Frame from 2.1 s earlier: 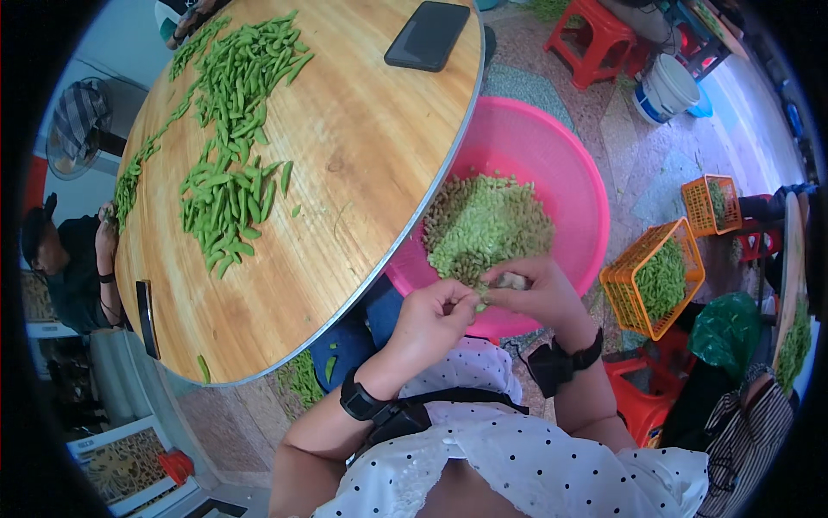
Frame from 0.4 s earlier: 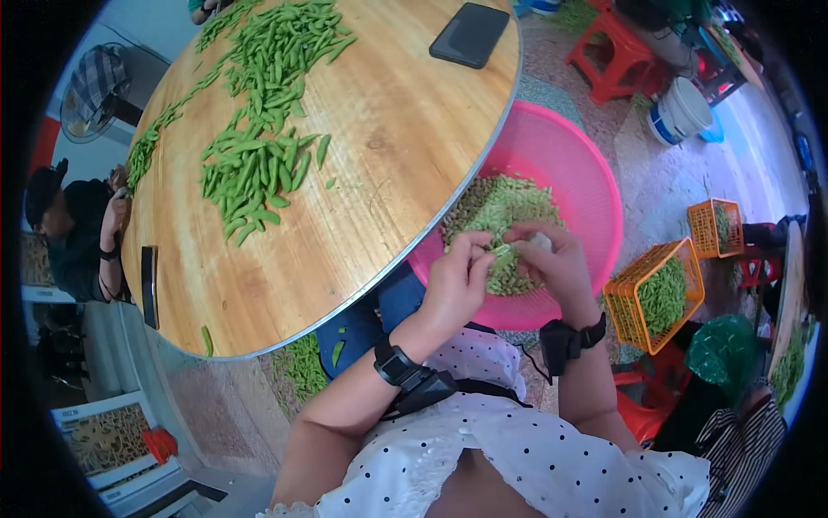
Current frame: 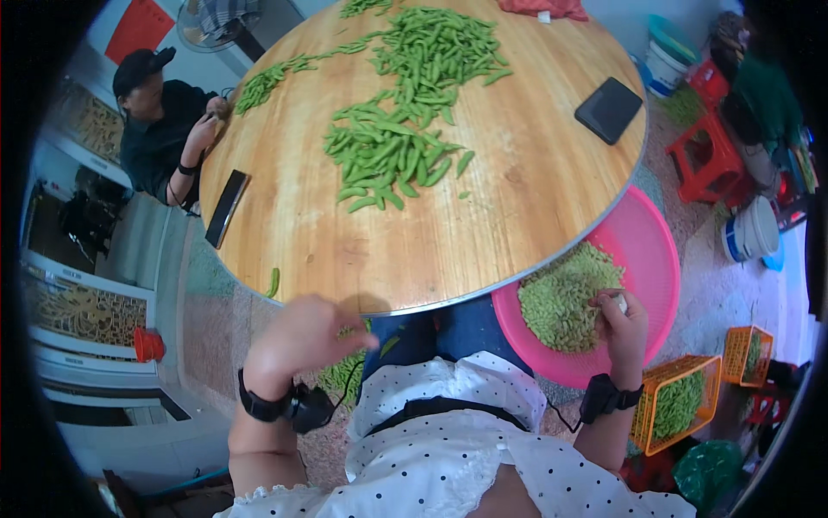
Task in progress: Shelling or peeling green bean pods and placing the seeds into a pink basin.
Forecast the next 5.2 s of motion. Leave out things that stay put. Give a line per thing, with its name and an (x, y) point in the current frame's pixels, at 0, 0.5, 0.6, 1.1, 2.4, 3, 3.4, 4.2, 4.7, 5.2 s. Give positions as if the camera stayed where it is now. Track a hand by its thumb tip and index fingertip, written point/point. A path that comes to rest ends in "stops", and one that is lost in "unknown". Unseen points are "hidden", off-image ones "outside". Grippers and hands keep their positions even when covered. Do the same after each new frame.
green bean pod: hidden hidden (410, 175) (509, 266) (532, 260) (572, 288) (574, 307) hidden hidden hidden
left hand: (378, 334)/(369, 324) (414, 173)/(407, 170) (418, 180)/(412, 179) (502, 284)/(504, 266) (521, 261)/(519, 270) (564, 287)/(557, 292) (573, 306)/(565, 313) (580, 310)/(574, 314) (569, 317)/(570, 320) (574, 324)/(570, 331)
right hand: (606, 297)/(602, 298) (607, 274)/(599, 278) (601, 261)/(591, 269) (532, 269)/(516, 282) (544, 281)/(538, 267) (574, 297)/(572, 289) (582, 313)/(584, 311) (589, 315)/(592, 303) (589, 318)/(589, 307) (573, 321)/(581, 320)

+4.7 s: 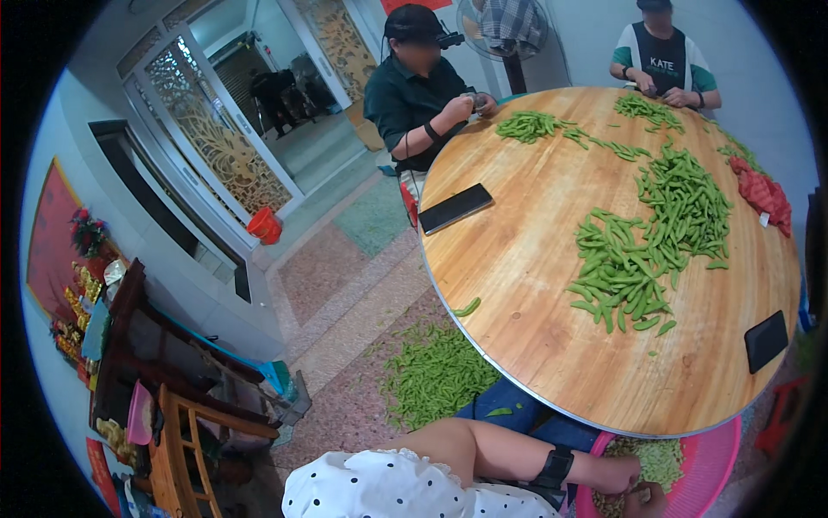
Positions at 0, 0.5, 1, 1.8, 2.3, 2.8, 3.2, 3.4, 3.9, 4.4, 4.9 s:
green bean pod: hidden hidden hidden (617, 381) (631, 434) (639, 448) (647, 451) (651, 454) (652, 475) (650, 481) (643, 484)
left hand: (623, 485)/(621, 487) (629, 491)/(622, 494) (492, 421)/(492, 412) (607, 390)/(614, 381) (617, 447)/(620, 438) (627, 462)/(630, 450) (636, 459)/(639, 453) (638, 459)/(642, 455) (644, 473)/(642, 477) (646, 482)/(644, 484) (637, 488)/(638, 487)
right hand: (644, 493)/(649, 486) (633, 489)/(637, 492) (651, 509)/(655, 505) (652, 421)/(633, 423) (647, 443)/(625, 448) (651, 454)/(634, 459) (651, 458)/(637, 466) (651, 463)/(638, 469) (651, 485)/(636, 492) (652, 488)/(658, 478) (664, 495)/(661, 491)

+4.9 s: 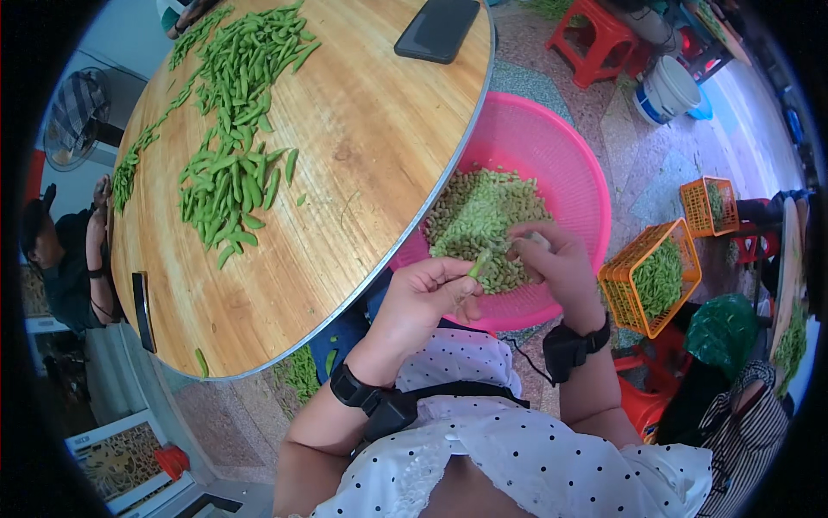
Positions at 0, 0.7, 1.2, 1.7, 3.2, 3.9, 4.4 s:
green bean pod: (477, 267) (477, 268) (474, 269) (472, 275) (468, 291) hidden hidden
green bean pod: (225, 255) (225, 255) (225, 255) (225, 255) (225, 255) (225, 255) (249, 262)
left hand: (475, 280)/(479, 273) (471, 291)/(473, 279) (467, 292)/(469, 281) (458, 272)/(466, 273) (464, 303)/(464, 281) (267, 397)/(270, 387) (250, 274)/(255, 266)
right hand: (524, 236)/(516, 236) (499, 264)/(491, 293) (487, 258)/(481, 289) (487, 264)/(481, 281) (476, 294)/(473, 285) (522, 244)/(518, 242) (480, 228)/(467, 228)

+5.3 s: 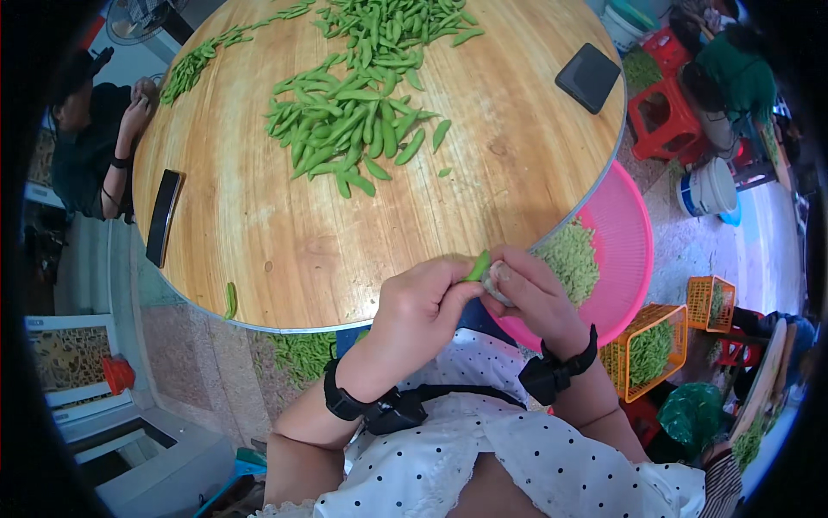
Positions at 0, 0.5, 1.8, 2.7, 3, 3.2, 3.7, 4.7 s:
green bean pod: (479, 267) (485, 270) (554, 290) hidden hidden hidden hidden hidden
green bean pod: (361, 184) (361, 184) hidden (361, 188) (387, 185) (461, 234) (486, 255) (533, 275)
left hand: (473, 285)/(473, 272) (476, 288)/(478, 286) (555, 289)/(549, 303) (353, 186)/(358, 176) (377, 196)/(378, 197) (446, 240)/(454, 237) (478, 274)/(479, 262) (515, 276)/(513, 282)
right hand: (495, 268)/(487, 288) (495, 284)/(490, 289) (553, 305)/(555, 293) (580, 270)/(580, 262) (570, 252)/(556, 252) (497, 244)/(478, 262) (507, 256)/(498, 279) (549, 278)/(553, 272)

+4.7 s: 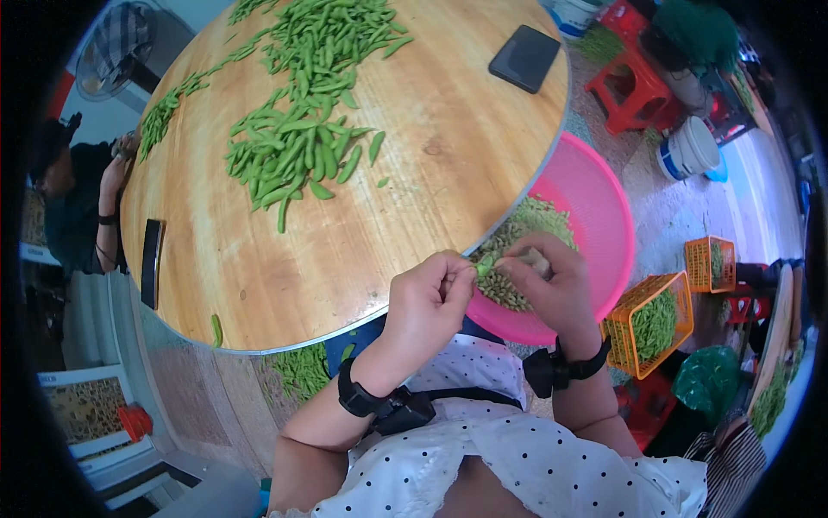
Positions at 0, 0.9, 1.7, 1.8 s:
green bean pod: (484, 268) (528, 278) hidden hidden
left hand: (469, 272)/(469, 278) (522, 284)/(526, 261) (274, 205)/(274, 196) (274, 204)/(274, 196)
right hand: (502, 268)/(506, 262) (535, 289)/(532, 278) (553, 255)/(552, 246) (552, 256)/(551, 247)

